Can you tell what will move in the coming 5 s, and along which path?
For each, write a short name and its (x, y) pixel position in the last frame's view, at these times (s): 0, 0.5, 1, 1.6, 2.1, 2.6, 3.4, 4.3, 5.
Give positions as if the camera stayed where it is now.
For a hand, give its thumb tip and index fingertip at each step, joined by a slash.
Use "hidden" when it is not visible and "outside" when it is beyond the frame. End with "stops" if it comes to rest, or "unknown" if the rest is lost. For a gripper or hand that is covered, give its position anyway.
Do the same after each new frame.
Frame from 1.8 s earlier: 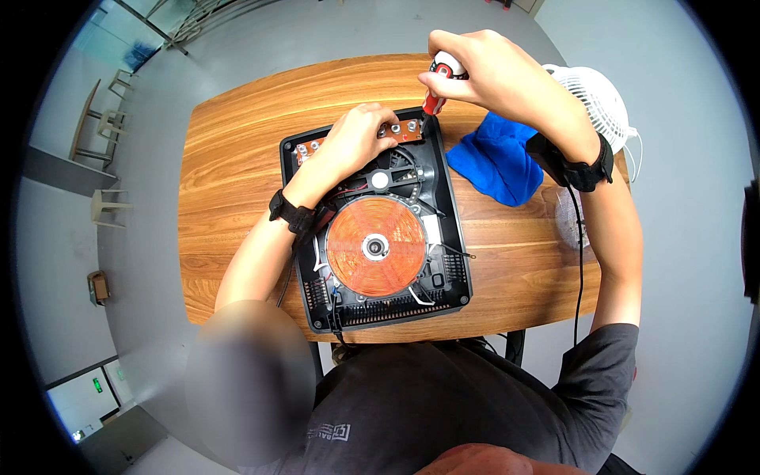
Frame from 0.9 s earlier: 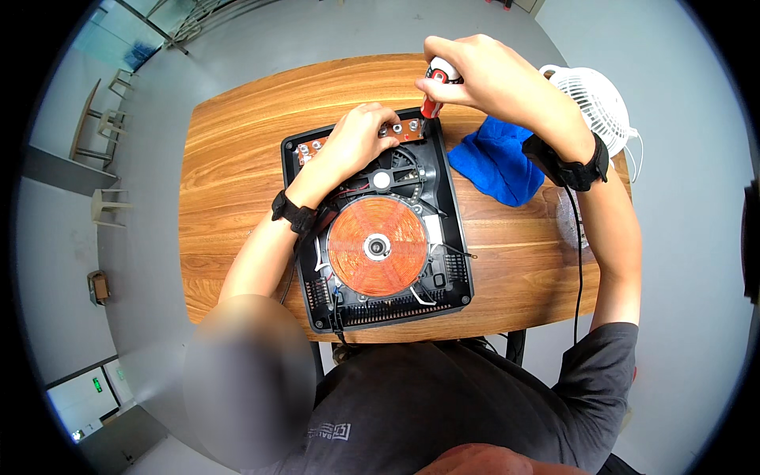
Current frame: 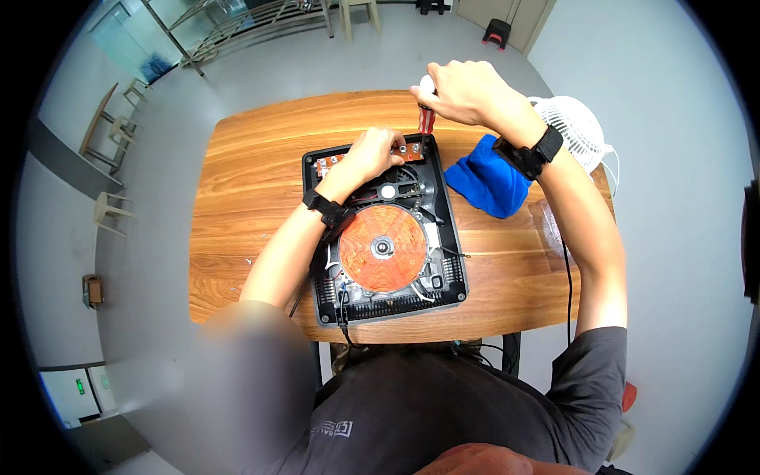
red and black handled screwdriver: (426, 115) (441, 121) stops
right hand: (417, 91)/(446, 88) (432, 94)/(458, 95) (419, 107)/(445, 96) (434, 107)/(446, 94) (427, 101)/(454, 96) (418, 102)/(449, 107) (423, 107)/(442, 94) (429, 125)/(452, 116) (425, 113)/(452, 109)

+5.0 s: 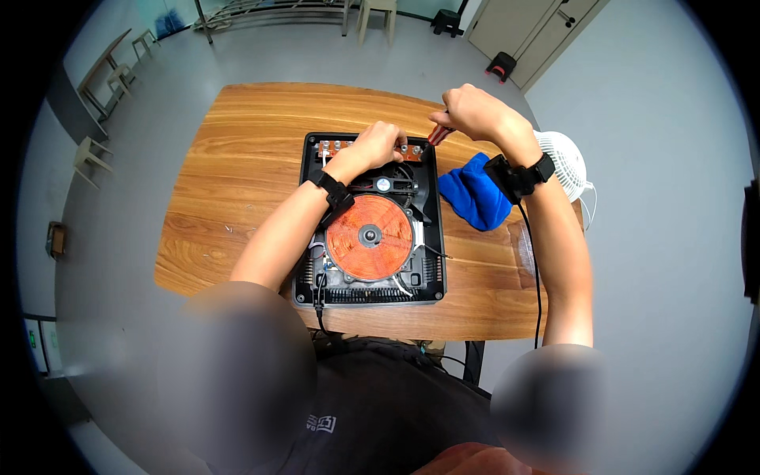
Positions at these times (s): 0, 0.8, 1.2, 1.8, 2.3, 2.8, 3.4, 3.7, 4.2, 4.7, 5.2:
red and black handled screwdriver: (442, 131) (440, 133) (442, 132) (437, 129) (432, 132) (436, 133) (419, 145) (398, 157) (395, 158) (393, 160) (401, 158)
left hand: (399, 159)/(401, 143) (398, 159)/(400, 144) (399, 157)/(402, 139) (240, 221)/(241, 214) (254, 228)/(252, 222) (262, 207)/(260, 203) (350, 177)/(349, 175) (361, 192)/(350, 184) (365, 196)/(353, 187) stops
right hand: (433, 117)/(458, 119) (432, 121)/(457, 127) (436, 120)/(454, 121) (435, 116)/(454, 115) (431, 119)/(444, 114) (432, 124)/(446, 120) (416, 144)/(433, 122) (397, 159)/(415, 138) (397, 158)/(412, 138) (393, 161)/(408, 135) (399, 160)/(415, 134)

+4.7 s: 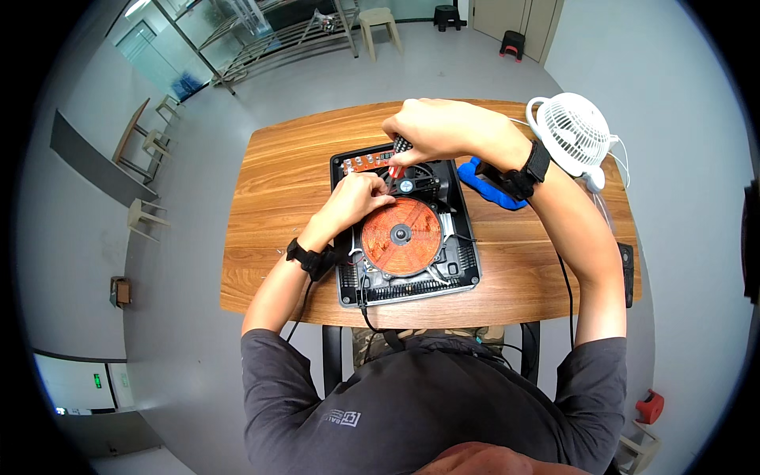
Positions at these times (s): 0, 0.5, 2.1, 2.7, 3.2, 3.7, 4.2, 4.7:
red and black handled screwdriver: (398, 163) (405, 159) (450, 112) (443, 116) (438, 117) (432, 114) stops
left hand: (393, 202)/(380, 196) (396, 198)/(384, 195) (394, 167)/(399, 153) stops
right hand: (396, 164)/(407, 138) (402, 161)/(413, 135) (445, 110)/(460, 94) (438, 115)/(453, 100) (433, 116)/(441, 94) (422, 96)/(432, 98) (427, 96)/(428, 94) (432, 103)/(424, 93)

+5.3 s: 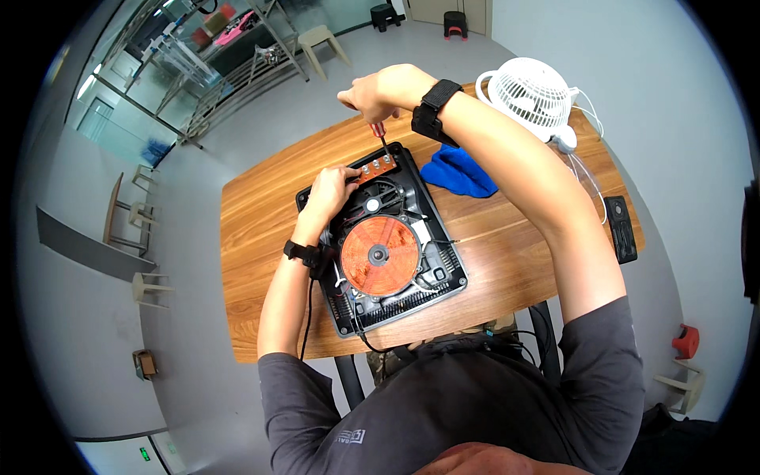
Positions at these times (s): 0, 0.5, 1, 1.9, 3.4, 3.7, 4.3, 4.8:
left hand: (355, 185)/(358, 170) (356, 186)/(359, 170) (356, 185)/(359, 170) (356, 185)/(359, 171) (359, 186)/(359, 170) (315, 188)/(322, 170) (319, 208)/(314, 190) (319, 208)/(315, 190)
right hand: (368, 120)/(360, 100) (371, 112)/(361, 97) (367, 110)/(373, 108) (373, 124)/(373, 118) (368, 118)/(377, 122) (378, 116)/(392, 116) (379, 114)/(394, 113) (373, 127)/(388, 122)

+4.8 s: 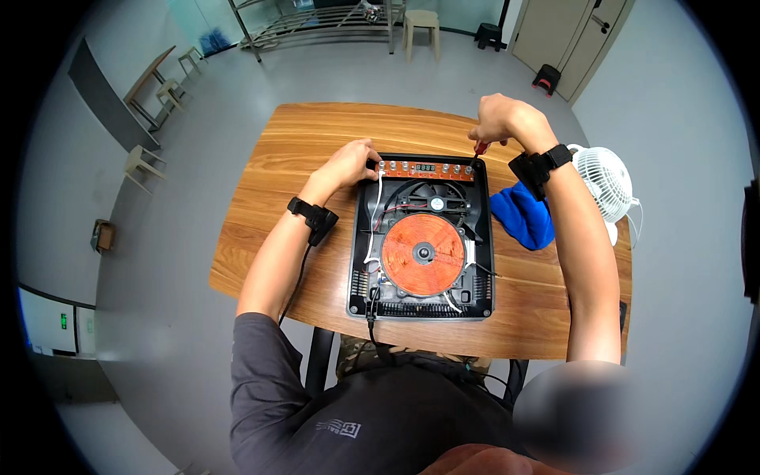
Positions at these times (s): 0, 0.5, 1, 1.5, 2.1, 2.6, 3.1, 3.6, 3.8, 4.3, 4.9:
red and black handled screwdriver: (482, 145) (484, 148) (482, 157) (491, 130) (541, 206) (513, 218) (512, 220) (507, 207) (508, 206) (500, 202) hidden
left hand: (375, 178)/(378, 160) (375, 178)/(379, 161) (377, 174)/(380, 159) (380, 174)/(383, 159) (375, 173)/(379, 156) (328, 183)/(327, 174) (304, 209)/(303, 202) (349, 205)/(336, 219) (365, 204)/(352, 219) (366, 207)/(359, 220) (386, 210)/(374, 230)
right hand: (479, 138)/(491, 141) (481, 140)/(492, 145) (480, 144)/(497, 145) (490, 119)/(509, 119) (542, 207)/(553, 206) (512, 226)/(526, 220) (507, 230)/(523, 219) (493, 213)/(508, 216) (484, 214)/(497, 217) (484, 210)/(493, 215) (501, 211)/(512, 218)

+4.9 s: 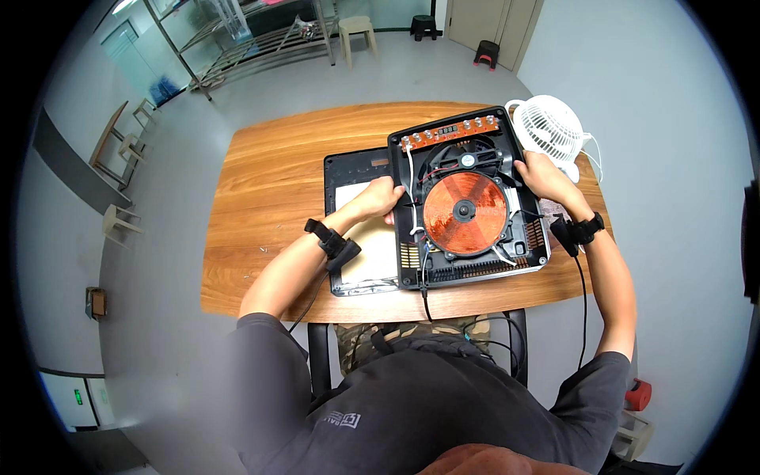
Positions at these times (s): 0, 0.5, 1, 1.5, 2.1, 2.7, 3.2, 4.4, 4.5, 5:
black induction cooker base with copper coil: (465, 199) (468, 197) (472, 199) (475, 201) (384, 193) (349, 225) (358, 232) (378, 222) stops
left hand: (404, 187)/(396, 209) (414, 191)/(402, 211) (444, 145)/(424, 158) (490, 106)/(484, 128) (352, 90)/(361, 111) (295, 167)/(286, 184) (307, 196)/(298, 210) (319, 182)/(311, 193) stops
right hand: (516, 162)/(524, 167) (516, 156)/(526, 161) (514, 148)/(524, 153) (501, 138)/(505, 138) (440, 143)/(467, 169) (391, 181)/(413, 211) (398, 185)/(415, 208) (419, 167)/(434, 192) (420, 167)/(434, 191) (414, 165)/(428, 187)

